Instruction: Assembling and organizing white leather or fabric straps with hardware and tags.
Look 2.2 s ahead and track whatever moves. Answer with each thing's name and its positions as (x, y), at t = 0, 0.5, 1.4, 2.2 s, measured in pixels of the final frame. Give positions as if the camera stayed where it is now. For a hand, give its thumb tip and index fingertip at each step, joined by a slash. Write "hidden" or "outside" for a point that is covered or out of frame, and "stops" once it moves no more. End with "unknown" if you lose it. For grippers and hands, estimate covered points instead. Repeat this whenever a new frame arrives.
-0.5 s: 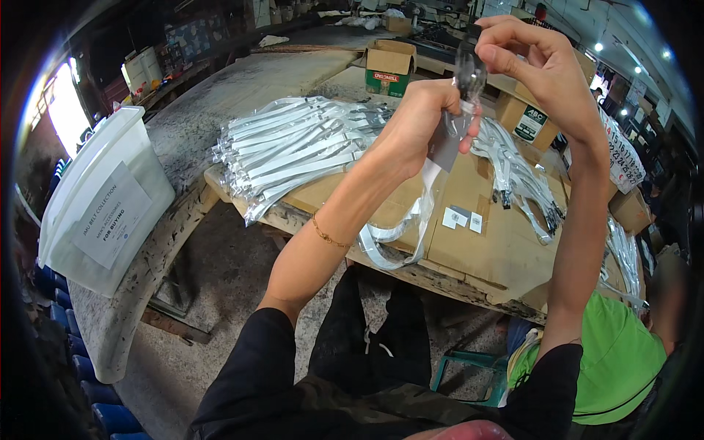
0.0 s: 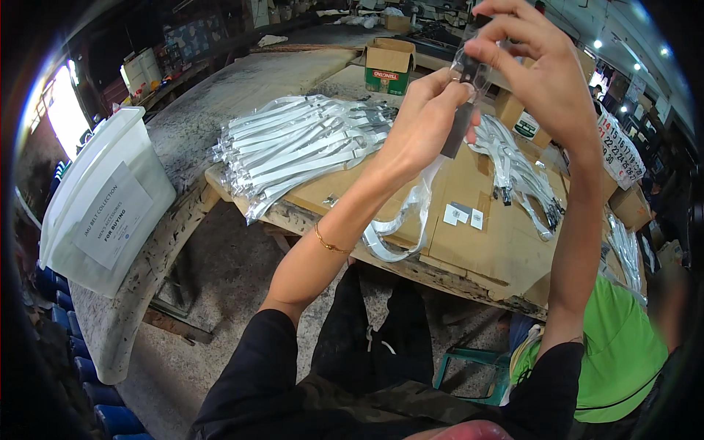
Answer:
white belt with gray tag in clear plastic sleeve: (433, 168) (430, 166) (446, 161) (435, 152)
left hand: (465, 89)/(474, 105) (458, 92)/(478, 109) (467, 84)/(486, 103) (453, 74)/(476, 94)
right hand: (473, 46)/(480, 43) (469, 43)/(467, 41) (506, 28)/(496, 26) (481, 20)/(478, 19)

